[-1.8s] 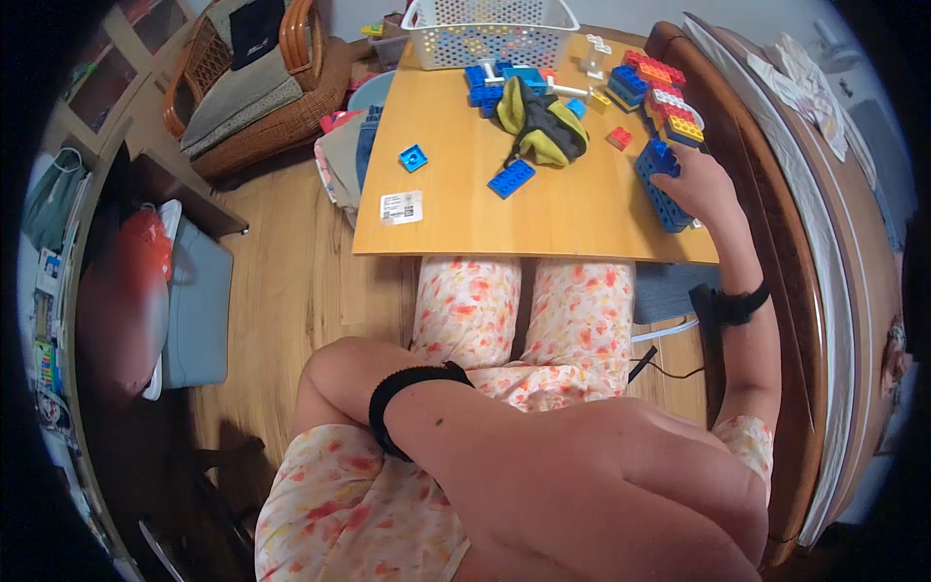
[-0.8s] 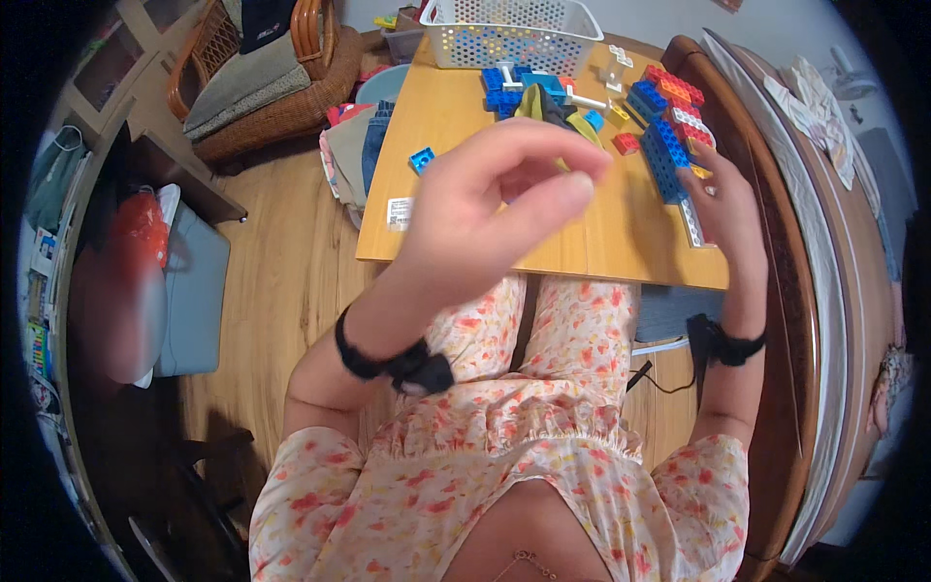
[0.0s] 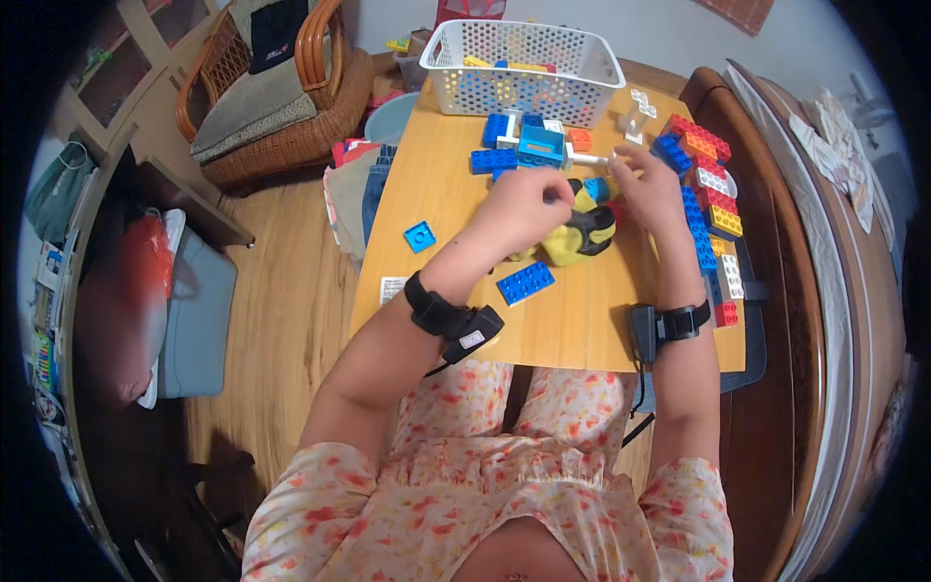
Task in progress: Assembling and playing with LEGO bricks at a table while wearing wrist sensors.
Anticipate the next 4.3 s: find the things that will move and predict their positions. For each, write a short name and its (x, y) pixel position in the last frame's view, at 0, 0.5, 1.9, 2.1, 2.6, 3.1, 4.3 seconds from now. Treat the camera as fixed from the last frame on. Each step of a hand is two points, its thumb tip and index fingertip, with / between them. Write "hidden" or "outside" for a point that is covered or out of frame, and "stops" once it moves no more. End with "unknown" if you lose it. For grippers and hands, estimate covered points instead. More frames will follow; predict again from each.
gray and yellow cloth: (576, 230) (550, 246) stops
light blue window frame brick: (541, 144) (538, 141) (548, 160) (548, 158) (541, 145) (544, 147) (535, 169)
small yellow brick: hidden hidden hidden hidden (585, 156) hidden (581, 213)
left hand: (565, 203)/(564, 196) (549, 182)/(552, 177) (524, 132)/(537, 147) (525, 138)/(537, 146) (511, 134)/(532, 135) (526, 141)/(542, 137) (511, 145)/(530, 150)
right hand: (612, 162)/(617, 148) (556, 167)/(550, 144) (595, 182)/(596, 154) (600, 184)/(596, 155) (591, 141)/(590, 128) (549, 180)/(554, 147) (592, 186)/(595, 166)

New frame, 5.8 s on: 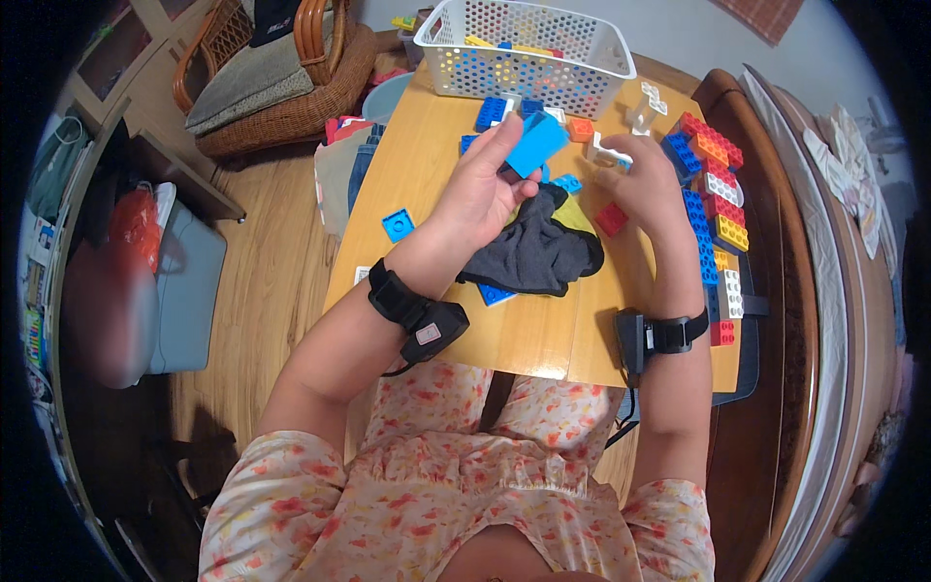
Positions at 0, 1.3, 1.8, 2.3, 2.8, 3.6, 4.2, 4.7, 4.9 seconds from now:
light blue window frame brick: (532, 147) (532, 153) (538, 159) (543, 168) (536, 166) (541, 162) (531, 159) (526, 162) (535, 159)
red square brick: (611, 218) (611, 218) (585, 164) (567, 158) (558, 156) (573, 146) (551, 155) (560, 158) (565, 153)
left hand: (512, 115)/(529, 121) (497, 114)/(536, 145) (504, 115)/(547, 148) (516, 122)/(561, 158) (515, 124)/(557, 157) (517, 120)/(564, 159) (509, 118)/(547, 154) (516, 126)/(538, 158) (499, 108)/(547, 136)
right hand: (603, 168)/(607, 152) (607, 176)/(603, 153) (589, 162)/(595, 133) (562, 177)/(573, 125) (556, 179)/(563, 127) (553, 173)/(572, 126) (540, 177)/(563, 134) (540, 180)/(562, 131) (551, 164)/(579, 112)

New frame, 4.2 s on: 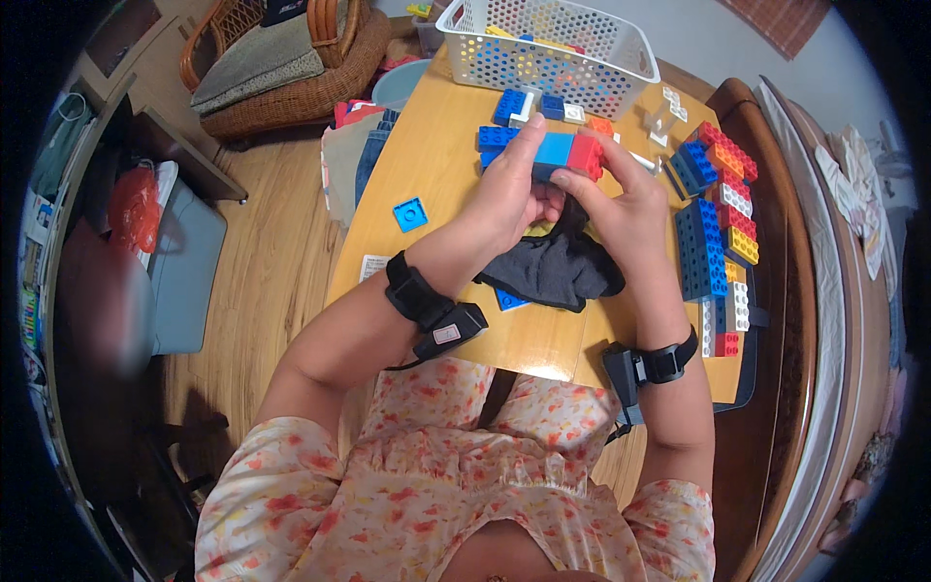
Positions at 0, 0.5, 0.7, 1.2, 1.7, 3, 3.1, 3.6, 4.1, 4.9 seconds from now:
light blue window frame brick: (551, 156) (545, 158) (555, 155) (521, 114) (555, 155) (550, 151) (548, 152) (550, 157) (545, 158) (539, 142)
red square brick: (585, 156) (582, 157) (592, 152) (523, 85) (578, 140) (552, 115) (551, 114) (554, 120) (554, 123) (537, 106)
orange square brick: (599, 127) (599, 127) (599, 127) (599, 127) (599, 127) (592, 128) (584, 131) (587, 131) (583, 138) (572, 115)
left hand: (531, 112)/(567, 151) (538, 121)/(557, 154) (523, 101)/(568, 132) (461, 84)/(537, 98) (498, 103)/(563, 133) (506, 110)/(571, 134) (510, 111)/(572, 135) (511, 112)/(569, 135) (511, 114)/(561, 134) (499, 111)/(557, 124)
right hand: (560, 174)/(586, 132) (559, 177)/(584, 129) (573, 162)/(603, 112) (557, 183)/(560, 150) (601, 166)/(607, 147) (599, 140)/(605, 110) (595, 143)/(601, 114) (592, 149)/(599, 124) (584, 154)/(592, 132) (651, 142)/(653, 132)

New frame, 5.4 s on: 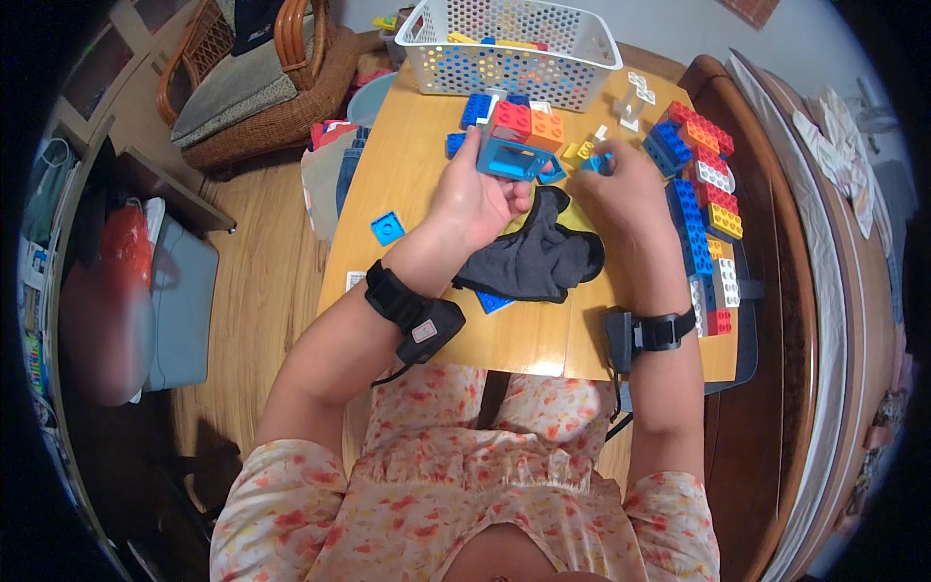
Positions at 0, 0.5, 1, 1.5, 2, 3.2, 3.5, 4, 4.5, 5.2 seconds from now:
light blue window frame brick: (512, 156) (522, 161) (527, 164) (525, 166) stops
red square brick: (511, 121) (534, 133) (539, 136) (533, 136) (539, 143) stops
light blue rounded brick: (598, 164) (571, 138) (573, 132) (561, 135) (573, 145) (569, 137) stops
left hand: (475, 126)/(530, 134) (483, 125)/(533, 139) (488, 124)/(535, 145) (487, 124)/(540, 142) (490, 125)/(539, 151) (490, 127)/(539, 147) (492, 127)/(540, 148) stops
right hand: (580, 169)/(602, 147) (559, 158)/(572, 112) (559, 154)/(575, 110) (555, 155)/(568, 108) (548, 160)/(580, 125) (553, 148)/(575, 120) (554, 149)/(575, 120) (555, 151)/(576, 123) (551, 152)/(570, 125) (549, 150)/(568, 122)

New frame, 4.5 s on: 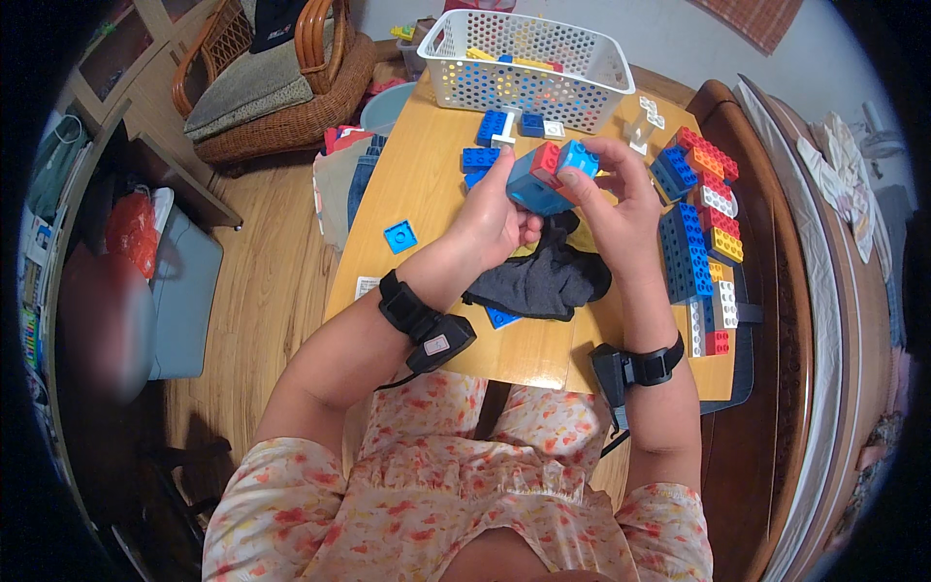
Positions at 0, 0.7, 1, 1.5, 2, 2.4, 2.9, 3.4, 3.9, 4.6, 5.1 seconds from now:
right hand: (563, 170)/(582, 146) (561, 169)/(581, 143) (563, 167)/(578, 142) (587, 153)/(578, 141) (559, 168)/(572, 135) (562, 168)/(570, 135) (560, 166)/(572, 134) (603, 150)/(600, 131) (587, 152)/(580, 140) (568, 162)/(565, 147) (567, 166)/(562, 152)

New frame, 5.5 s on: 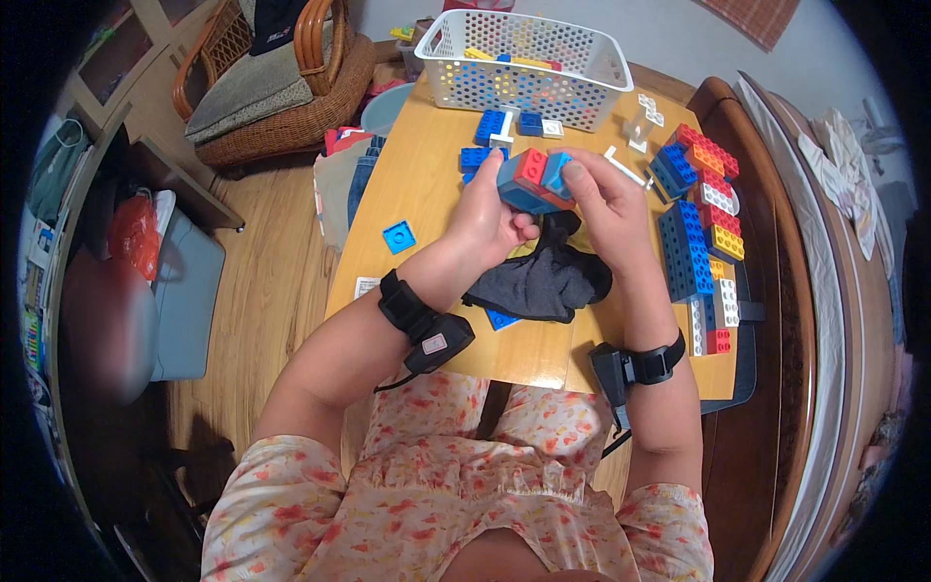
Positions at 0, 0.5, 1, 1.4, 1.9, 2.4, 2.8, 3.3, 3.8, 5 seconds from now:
right hand: (563, 168)/(558, 152) (552, 171)/(549, 147) (548, 172)/(551, 148) (543, 175)/(552, 150) (538, 179)/(551, 149) (529, 186)/(551, 150) unknown

